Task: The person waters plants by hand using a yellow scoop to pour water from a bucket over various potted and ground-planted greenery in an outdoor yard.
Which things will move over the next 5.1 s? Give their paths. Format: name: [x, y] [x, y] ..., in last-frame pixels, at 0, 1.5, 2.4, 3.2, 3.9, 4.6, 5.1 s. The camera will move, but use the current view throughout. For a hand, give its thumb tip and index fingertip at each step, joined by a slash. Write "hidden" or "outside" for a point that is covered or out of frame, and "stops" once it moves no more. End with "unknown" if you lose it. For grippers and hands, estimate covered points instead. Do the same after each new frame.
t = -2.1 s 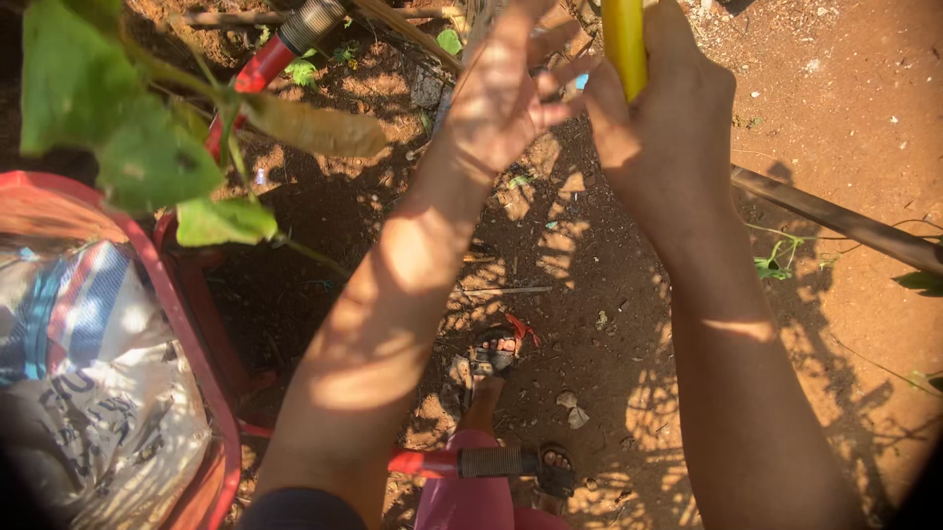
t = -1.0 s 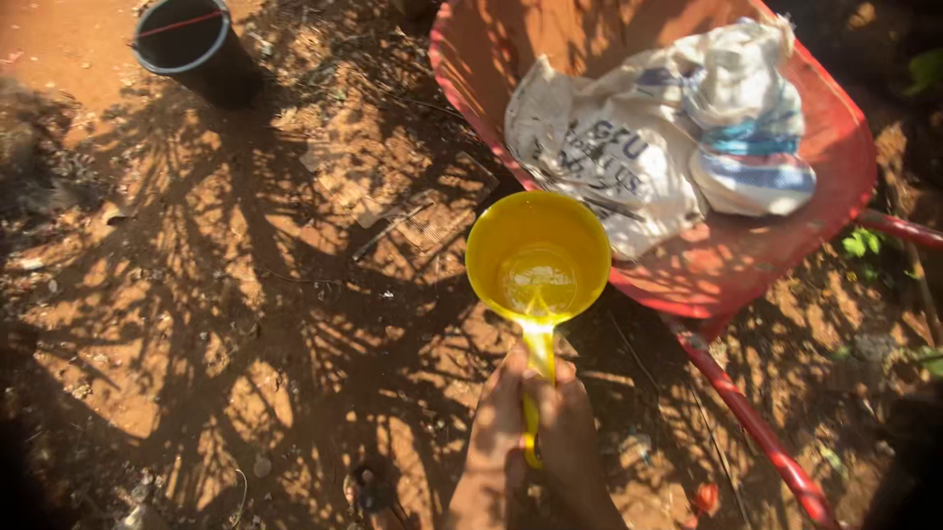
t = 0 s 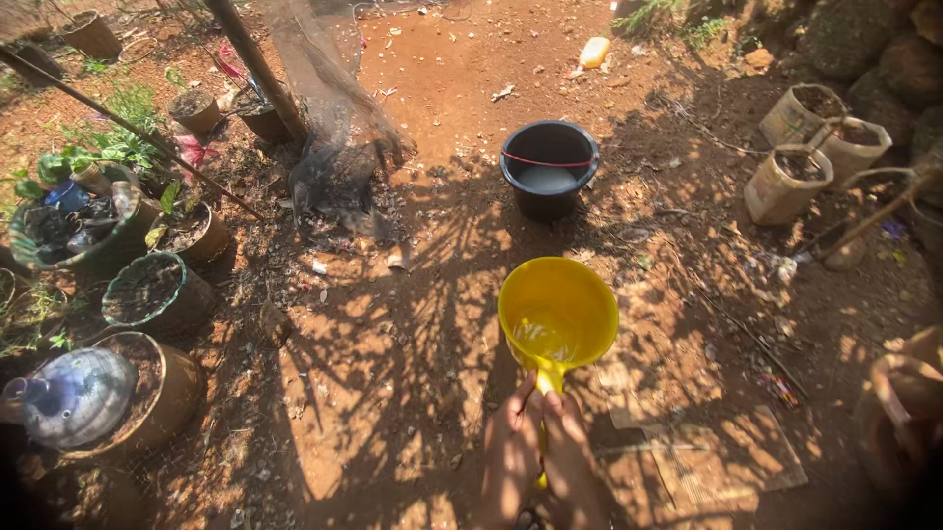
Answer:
yellow plastic water scoop: [557, 318] [564, 185] [560, 101] [616, 32] outside outside outside
left hand: [540, 393]/[538, 369] [525, 180]/[502, 158] [515, 106]/[509, 129] outside outside outside outside
right hand: [557, 392]/[537, 381] [549, 206]/[556, 207] [544, 115]/[540, 123] [584, 38]/[586, 46] outside outside outside

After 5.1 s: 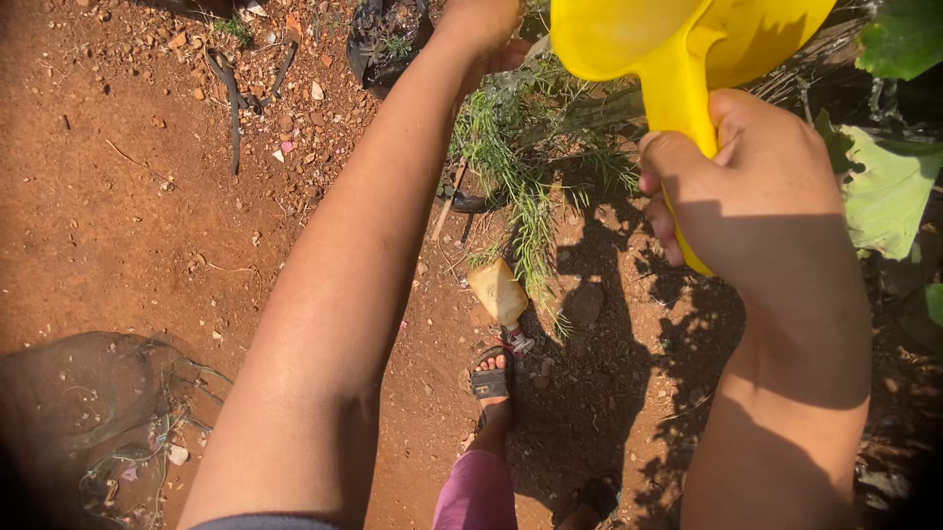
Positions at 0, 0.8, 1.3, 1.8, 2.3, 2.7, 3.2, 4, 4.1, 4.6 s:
yellow plastic water scoop: [670, 32] [758, 510] outside outside outside outside outside outside outside outside
left hand: outside/[521, 15] [540, 214]/[563, 210] outside outside outside outside outside outside outside outside
right hand: [659, 140]/[657, 170] outside outside outside outside outside outside outside outside outside

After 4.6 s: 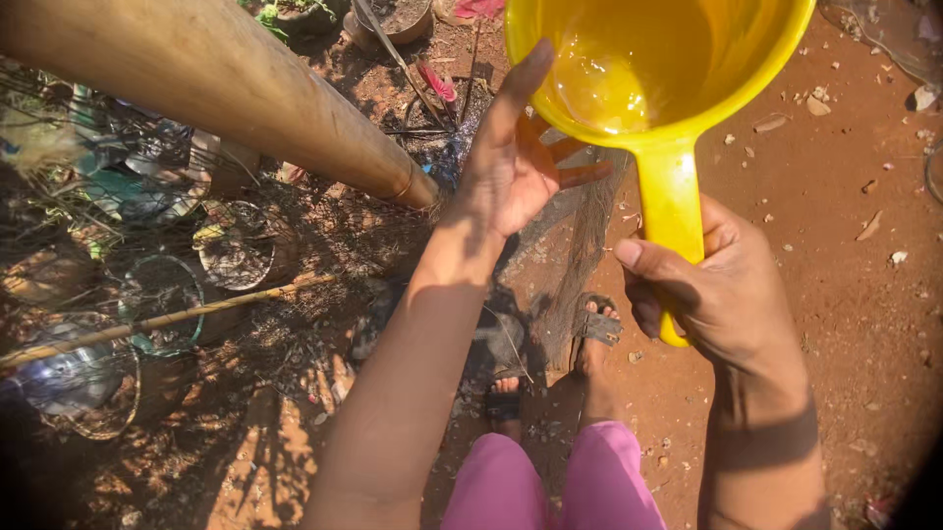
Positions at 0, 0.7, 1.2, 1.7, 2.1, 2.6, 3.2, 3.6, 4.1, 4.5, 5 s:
yellow plastic water scoop: [656, 62] outside outside outside outside outside outside outside outside outside outside
left hand: [538, 78]/[554, 47] outside outside outside outside outside outside outside outside outside outside
right hand: [629, 254]/[644, 247] outside outside outside outside outside outside outside outside outside outside

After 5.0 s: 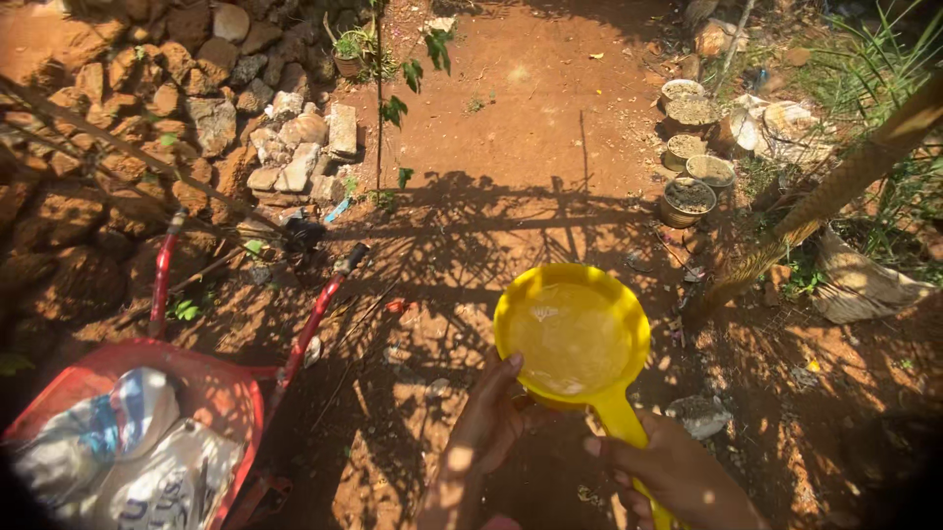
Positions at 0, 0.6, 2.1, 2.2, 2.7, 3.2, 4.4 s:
yellow plastic water scoop: [572, 339] [606, 67] outside outside outside outside outside
left hand: [513, 357]/[522, 336] [569, 68]/[573, 85] outside outside outside outside outside
right hand: [591, 445]/[607, 448] [614, 115]/[619, 119] outside outside outside outside outside

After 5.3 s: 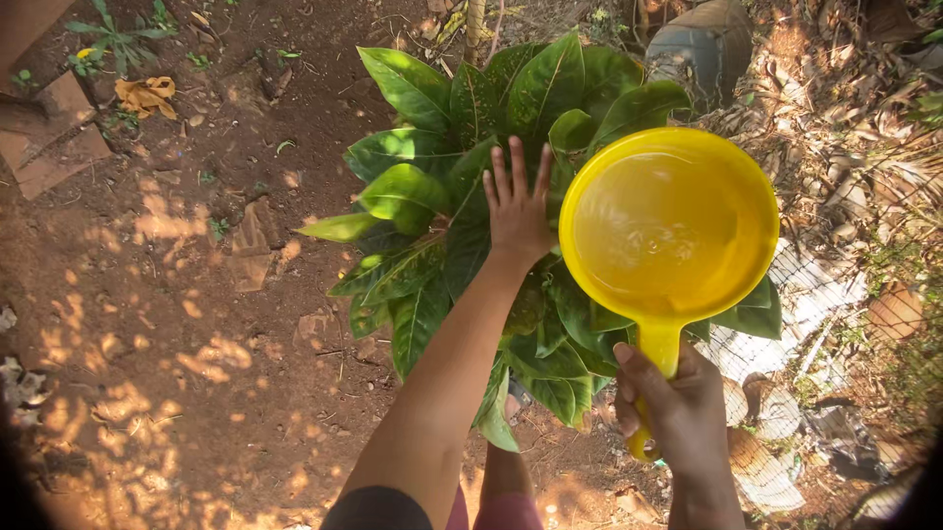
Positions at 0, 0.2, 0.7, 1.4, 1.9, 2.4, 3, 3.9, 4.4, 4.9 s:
yellow plastic water scoop: [669, 230] [672, 223] [651, 198] [633, 188] [623, 181] [612, 170] [585, 154] [600, 192] [604, 202] [605, 200]
left hand: [569, 227]/[546, 141] [580, 233]/[548, 145] [579, 309]/[603, 264] [588, 311]/[612, 253] [580, 326]/[601, 265] [488, 184]/[477, 207] [559, 247]/[525, 197] [551, 279]/[531, 240] [551, 279]/[527, 235] [548, 277]/[527, 233]
right hand: [624, 353]/[629, 374] [627, 345]/[632, 367] [611, 311]/[618, 334] [601, 289]/[609, 312] [596, 282]/[605, 301] [589, 274]/[603, 298] [570, 263]/[586, 283] [579, 292]/[593, 310] [582, 303]/[604, 325] [583, 301]/[605, 321]

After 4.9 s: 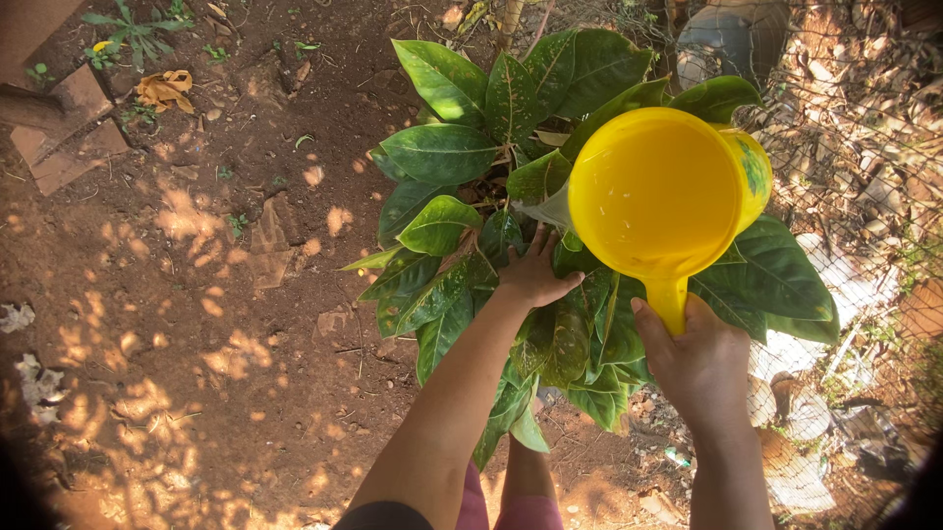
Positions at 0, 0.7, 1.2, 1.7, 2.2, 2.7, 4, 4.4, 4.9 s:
yellow plastic water scoop: [662, 197] [612, 195] [75, 405] outside outside outside outside outside outside
left hand: [582, 277]/[557, 231] [538, 264]/[516, 233] outside/[139, 417] outside outside outside outside outside outside
right hand: [637, 304]/[660, 324] [595, 339]/[611, 357] [197, 528]/[232, 516] outside outside outside outside outside outside

